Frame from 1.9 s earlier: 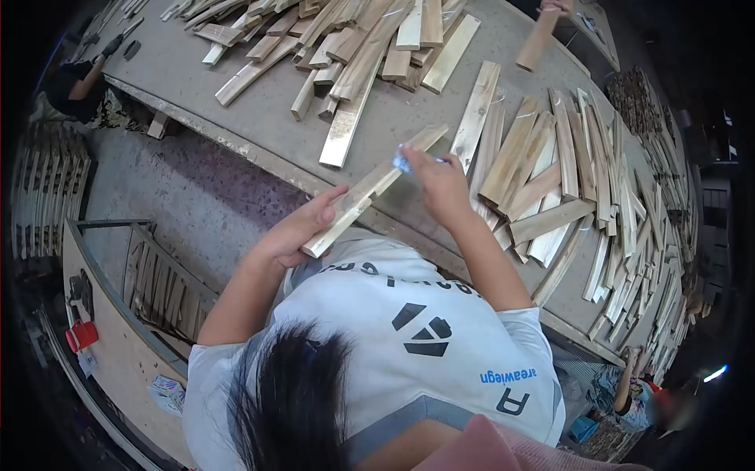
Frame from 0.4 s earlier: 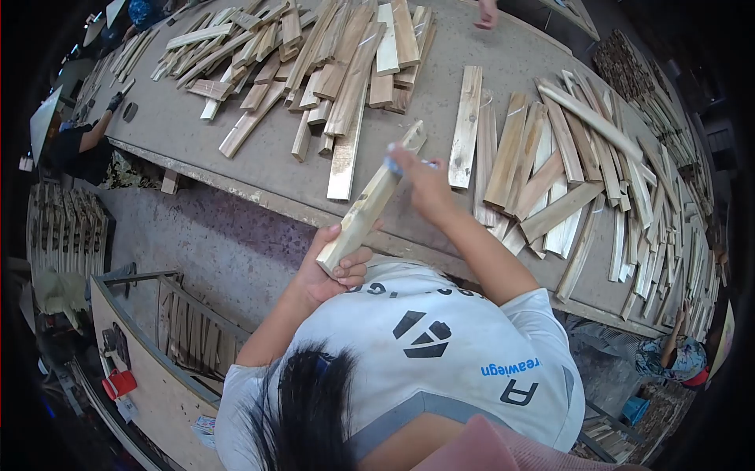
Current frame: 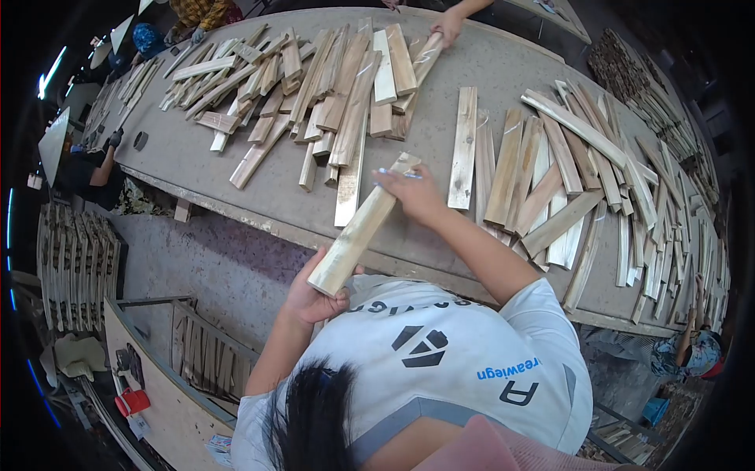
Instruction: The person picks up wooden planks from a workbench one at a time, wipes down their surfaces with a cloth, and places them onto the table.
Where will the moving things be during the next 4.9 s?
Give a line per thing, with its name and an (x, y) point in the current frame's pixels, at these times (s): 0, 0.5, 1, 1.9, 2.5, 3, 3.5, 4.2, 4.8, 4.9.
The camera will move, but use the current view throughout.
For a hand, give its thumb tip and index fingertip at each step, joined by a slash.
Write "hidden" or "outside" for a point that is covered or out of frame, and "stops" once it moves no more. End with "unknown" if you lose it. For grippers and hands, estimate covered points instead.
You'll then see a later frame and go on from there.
blue-backed sanding cloth: (399, 175) (398, 166) (435, 174) (461, 177) (411, 209) (543, 167) (540, 186) (376, 189) (352, 191) (337, 212)
wooden plank with chalk stripe: (365, 224) (351, 225) (401, 194) (372, 166) (401, 213) (498, 169) stops
pale plank with knot and rough patch: (350, 174) (350, 174) (350, 174) (350, 174) (350, 174) (350, 174) (342, 175) (353, 209) (334, 218) (332, 216)
left hand: (320, 247)/(353, 247) (311, 238)/(346, 240) (370, 241)/(379, 229) (337, 212)/(349, 201) (366, 219)/(393, 239) (443, 239)/(446, 194) (335, 224)/(328, 202) (350, 272)/(347, 242) (291, 247)/(332, 244) (287, 241)/(330, 240)
right hand: (411, 184)/(385, 165) (422, 178)/(398, 154) (440, 211)/(437, 140) (471, 205)/(458, 161) (435, 215)/(408, 193) (539, 187)/(550, 144) (536, 208)/(550, 167) (394, 207)/(362, 189) (366, 202)/(341, 195) (356, 213)/(331, 204)

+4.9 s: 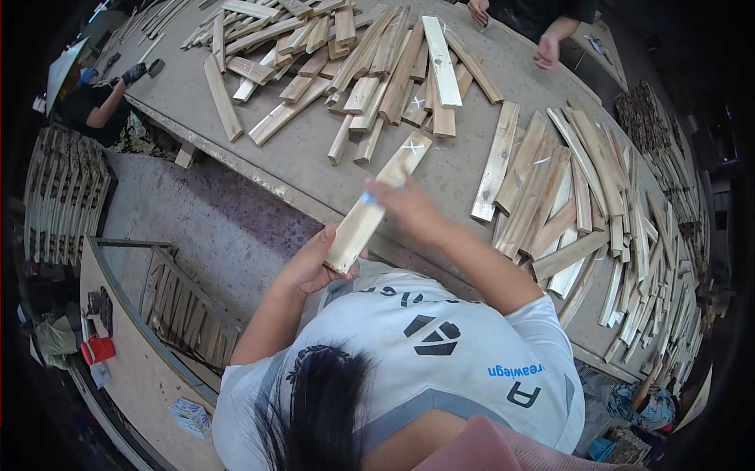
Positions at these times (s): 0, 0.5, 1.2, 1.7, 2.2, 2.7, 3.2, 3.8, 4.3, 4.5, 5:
blue-backed sanding cloth: (372, 197) (408, 176) (546, 231) (510, 220) (445, 188) (451, 188) (396, 218) (459, 173) (411, 178) (457, 163) (363, 193)
pale plank with knot and rough patch: (377, 203) (372, 204) (510, 142) stops
brown plank with chalk squiggle: hidden hidden (411, 55) (375, 94) (423, 189) (426, 187) (430, 179) (386, 180) (393, 172) (391, 165) (391, 158)
left hand: (322, 219)/(362, 225) (331, 245)/(347, 234) (397, 106)/(393, 83) (335, 129)/(359, 137) (364, 176)/(375, 210) (375, 183)/(388, 200) (372, 217)/(397, 204) (318, 215)/(343, 206) (302, 196)/(336, 205) (312, 188)/(354, 209) (327, 156)/(355, 188)
right hand: (391, 203)/(368, 187) (431, 193)/(404, 167) (531, 243)/(562, 223) (508, 241)/(525, 207) (457, 207)/(450, 178) (460, 204)/(453, 176) (411, 232)/(394, 203) (468, 194)/(466, 163) (419, 196)/(412, 166) (465, 185)/(466, 153) (390, 202)/(363, 181)

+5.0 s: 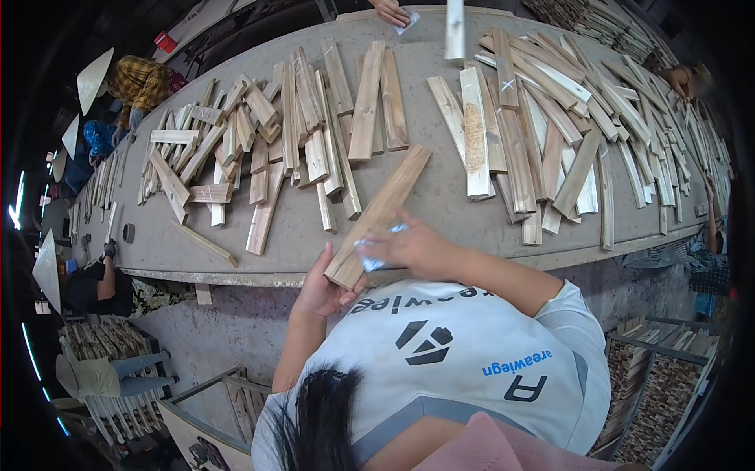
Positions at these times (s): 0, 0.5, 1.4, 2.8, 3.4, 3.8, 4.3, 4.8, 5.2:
blue-backed sanding cloth: (374, 251) (488, 168) (519, 174) (449, 182) (421, 184) (383, 224) (422, 176) (378, 219) (404, 177)
brown plank with chalk squiggle: (379, 217) (405, 188) (478, 155) stops
knotty wooden plank: hidden hidden hidden (380, 209) (380, 229) (382, 214) (376, 228) (369, 198) (360, 195)
left hand: (324, 241)/(365, 251) (385, 236)/(392, 233) (331, 181)/(328, 164) (365, 237)/(390, 205) (362, 227)/(405, 223) (356, 223)/(395, 221) (369, 240)/(391, 204) (335, 225)/(382, 220) (342, 224)/(390, 217)
right hand: (401, 242)/(368, 241) (485, 193)/(489, 148) (509, 196)/(526, 153) (468, 209)/(451, 172) (438, 209)/(409, 188) (408, 241)/(377, 235) (445, 186)/(416, 168) (404, 215)/(374, 205) (423, 184)/(400, 161)

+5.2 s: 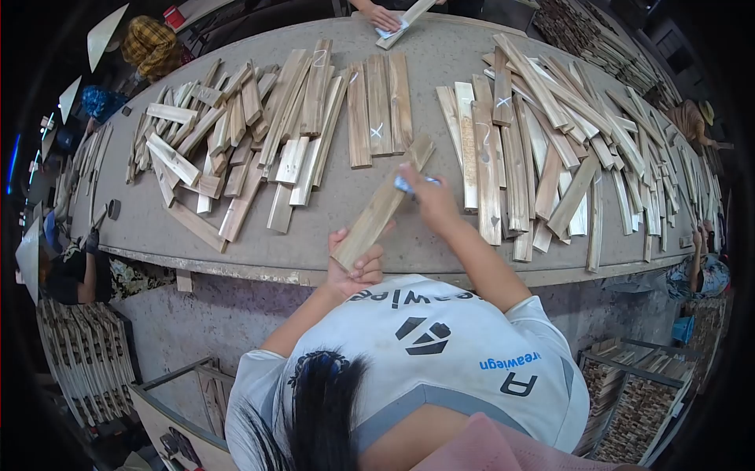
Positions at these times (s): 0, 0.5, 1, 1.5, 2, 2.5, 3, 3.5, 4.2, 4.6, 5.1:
blue-backed sanding cloth: (406, 184) (587, 192) (555, 196) (569, 198) (562, 199) (556, 200) (553, 197) (550, 195) (498, 191) (454, 190) (380, 259)
knotty wooden plank: (383, 203) (541, 172) (541, 172) (541, 172) hidden hidden hidden hidden hidden hidden hidden
light plank with chalk mark: hidden hidden (314, 156) (460, 147) (493, 160) stops
light plank with chalk stripe: (330, 130) (330, 130) (330, 130) (330, 130) (330, 130) (330, 130) (330, 130) (330, 130) (334, 148) (347, 176) (404, 228)
left hand: (341, 225)/(390, 223) (407, 183)/(389, 166) (309, 198)/(308, 187) (418, 222)/(425, 165) (282, 355)/(465, 268) (184, 345)/(303, 299) (130, 303)/(203, 258) (251, 181)/(266, 178) (325, 185)/(318, 187) (294, 219)/(337, 209) (349, 225)/(389, 254)
right hand: (424, 192)/(404, 167) (572, 202)/(612, 187) (545, 213)/(579, 186) (554, 218)/(589, 192) (551, 221)/(588, 193) (546, 217)/(580, 186) (543, 216)/(576, 184) (540, 215)/(573, 184) (492, 214)/(512, 172) (457, 214)/(466, 167) (404, 274)/(364, 269)

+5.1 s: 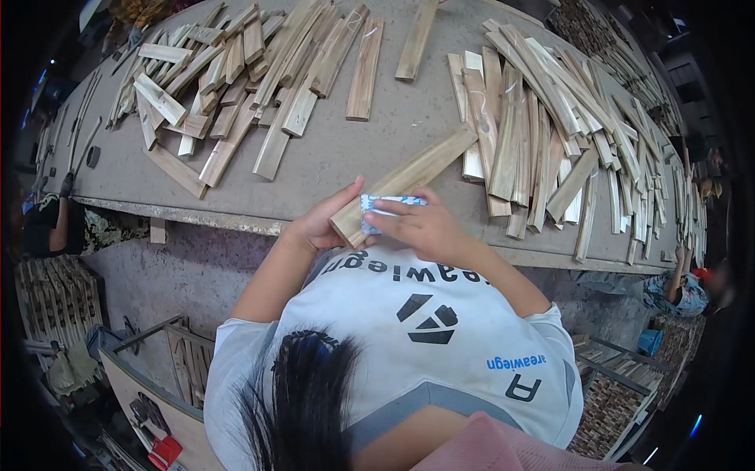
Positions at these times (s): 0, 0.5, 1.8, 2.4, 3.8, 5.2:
blue-backed sanding cloth: (383, 210) (528, 162) (409, 148) (393, 150) (372, 154) (354, 190)
light plank with chalk stripe: (405, 184) (467, 158) (524, 158) stops
reddish-brown wooden plank: (365, 69) (365, 69) (391, 161) (384, 158) (507, 108) (507, 108)
knotty plank with chalk mark: hidden hidden hidden hidden (338, 139) (377, 166)
left hand: (350, 170)/(389, 207) (453, 202)/(455, 177) (374, 200)/(372, 196) (366, 224)/(371, 210) (325, 215)/(318, 180) (350, 244)/(368, 221)
right hand: (406, 230)/(366, 217) (517, 186)/(530, 141) (422, 169)/(403, 142) (412, 169)/(392, 141) (400, 182)/(369, 148) (377, 205)/(346, 193)

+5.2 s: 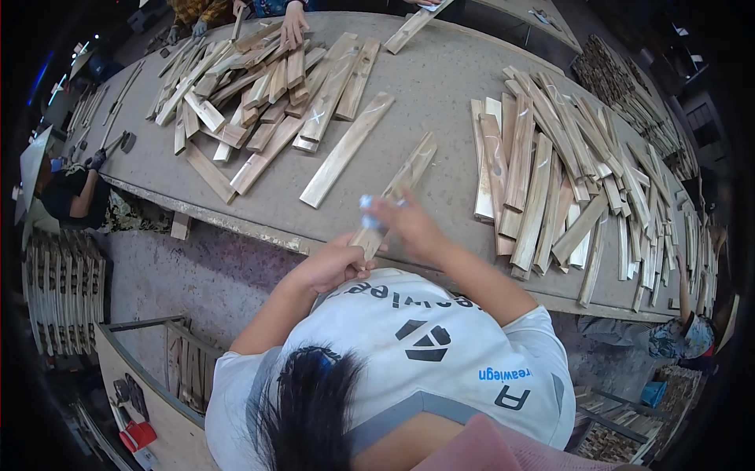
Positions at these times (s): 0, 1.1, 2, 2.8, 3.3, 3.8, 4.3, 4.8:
blue-backed sanding cloth: (372, 212) (384, 197) (419, 159) (458, 158) (477, 168) (400, 159) (476, 140) (437, 167)
knotty plank with chalk mark: (395, 195) (398, 196) (380, 195) (421, 163) (468, 147) stops
pale plank with chalk stripe: (347, 150) (347, 150) (347, 150) (347, 150) (352, 159) (363, 200) (422, 162) (434, 161)
wooden plank with chalk X: (329, 94) (329, 94) (329, 94) (329, 94) (329, 94) (329, 94) (329, 94) (359, 135)
left hand: (362, 259)/(380, 242) (358, 253)/(326, 192) (349, 254)/(347, 239) (398, 201)/(399, 181) (332, 201)/(321, 191) (344, 252)/(342, 227) (395, 185)/(393, 161) (334, 185)/(317, 161)
right hand: (391, 229)/(364, 213) (400, 216)/(373, 201) (430, 172)/(417, 153) (457, 183)/(477, 137) (471, 194)/(490, 150) (413, 181)/(391, 158) (472, 162)/(481, 117) (448, 193)/(437, 153)

